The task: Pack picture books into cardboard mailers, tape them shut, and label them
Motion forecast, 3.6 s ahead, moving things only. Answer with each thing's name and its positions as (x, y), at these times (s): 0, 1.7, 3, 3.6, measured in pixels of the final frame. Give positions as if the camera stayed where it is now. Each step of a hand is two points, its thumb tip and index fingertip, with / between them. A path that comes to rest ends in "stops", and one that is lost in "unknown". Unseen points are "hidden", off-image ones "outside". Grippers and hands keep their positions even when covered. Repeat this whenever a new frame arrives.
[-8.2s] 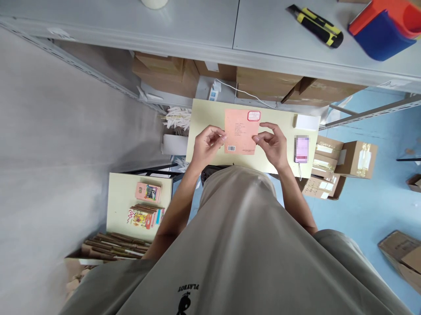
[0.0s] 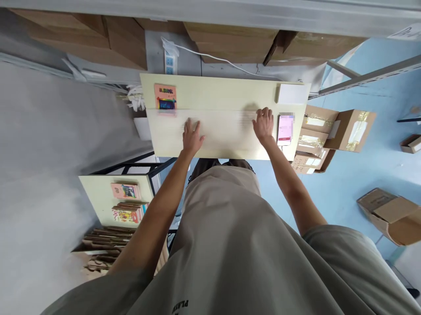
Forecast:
pink picture book: (166, 98) (163, 86) (241, 133) (241, 126)
white foam wrap sheet: (214, 133) (198, 132) (213, 133) (204, 134)
left hand: (211, 136)/(203, 122) (165, 90)/(156, 92) (233, 135)/(232, 136) (234, 133)/(234, 135)
right hand: (250, 124)/(252, 114) (180, 119)/(181, 126) (261, 141)/(261, 144) (237, 142)/(235, 141)

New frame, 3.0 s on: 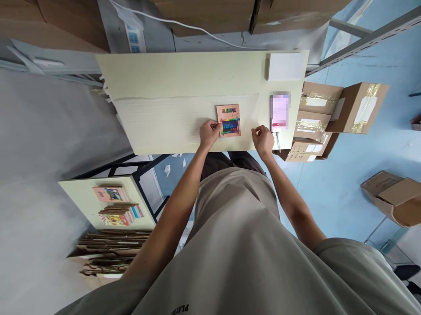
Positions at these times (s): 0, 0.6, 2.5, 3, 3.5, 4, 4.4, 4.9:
pink picture book: (228, 121) (227, 112) (207, 119) (205, 120) (205, 123) stops
white foam wrap sheet: (184, 123) (172, 123) (165, 121) (166, 120) (157, 123) stops
yellow and black utility knife: hidden hidden hidden hidden hidden outside (194, 27) (217, 124)
left hand: (220, 124)/(219, 126) (221, 122)/(221, 125) (208, 136)/(215, 141) (195, 134)/(196, 126) (207, 92)/(212, 77) unknown
right hand: (253, 129)/(253, 132) (224, 132)/(223, 132) (200, 106)/(208, 102) (207, 125)/(204, 111) (215, 94)/(213, 68) unknown

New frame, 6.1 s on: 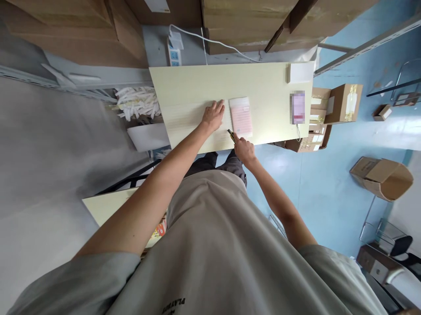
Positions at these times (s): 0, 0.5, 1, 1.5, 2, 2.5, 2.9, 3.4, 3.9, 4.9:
pink picture book: (241, 118) (241, 118) (241, 118) (241, 118) (241, 117) (249, 117) (264, 104) (299, 87) (300, 91) (303, 93)
yellow and black utility knife: (234, 138) (246, 148) (290, 76) outside outside stops
left hand: (228, 123)/(226, 106) (224, 119)/(224, 106) (257, 97)/(263, 71) (300, 19)/outside (230, 124)/(229, 118) (243, 127)/(239, 118) (253, 110)/(243, 106) (287, 94)/(270, 111) (289, 115)/(284, 95) (288, 113)/(284, 101)
right hand: (237, 145)/(234, 134) (248, 153)/(246, 143) (284, 89)/(292, 74) outside (251, 111)/(248, 107) (253, 118)/(251, 117) (276, 103)/(267, 100) (313, 88)/(292, 83) (318, 88)/(298, 107) (321, 101)/(298, 116)

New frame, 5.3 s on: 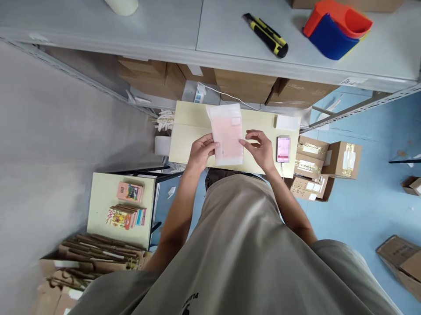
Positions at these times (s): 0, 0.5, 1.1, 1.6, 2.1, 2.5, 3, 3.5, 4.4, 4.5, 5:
pink picture book: (228, 136) (188, 128) (185, 122) stops
brown cardboard mailer: (59, 300) (59, 300) (59, 300) (59, 300) (59, 300) (59, 300) (59, 300) (84, 311) (59, 288) (72, 271) (132, 198)
left hand: (221, 142)/(219, 135) (186, 137)/(187, 129) (186, 130)/(184, 121) (166, 150)/(168, 143) (140, 215)/(141, 207) (110, 265)/(113, 253) outside outside outside outside (115, 233)/(130, 221)
right hand: (239, 139)/(243, 137) (197, 132)/(199, 133) (189, 127)/(191, 125) (178, 135)/(187, 137) (143, 184)/(162, 186) (117, 229)/(140, 219) outside/(95, 298) (105, 291)/(106, 285) (81, 290)/(101, 251) (99, 268)/(115, 229) (154, 219)/(160, 190)

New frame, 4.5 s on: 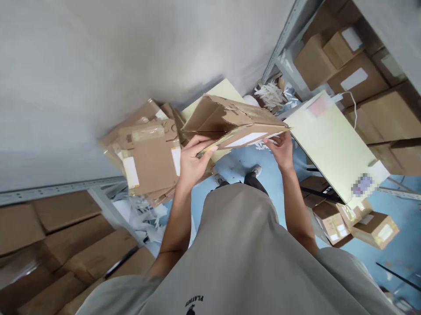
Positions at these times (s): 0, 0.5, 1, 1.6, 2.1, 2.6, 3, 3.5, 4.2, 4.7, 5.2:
brown cardboard mailer: (236, 124) (342, 117) (361, 125) (363, 132) (349, 140) (350, 143) (358, 140) (366, 137) (360, 140) (360, 141) (354, 143)
left hand: (220, 147)/(218, 147) (334, 127)/(323, 129) (331, 111)/(324, 91) (337, 121)/(342, 114) (342, 119)/(333, 119) (353, 125)/(343, 121) (346, 128)/(337, 124) (354, 134)/(347, 128) (346, 132)/(349, 126) (346, 131)/(347, 130) (342, 133)/(342, 132)
right hand: (263, 139)/(273, 126) (363, 141)/(367, 129) (395, 143)/(382, 147) (375, 146)/(369, 148) (375, 154)/(363, 151) unknown

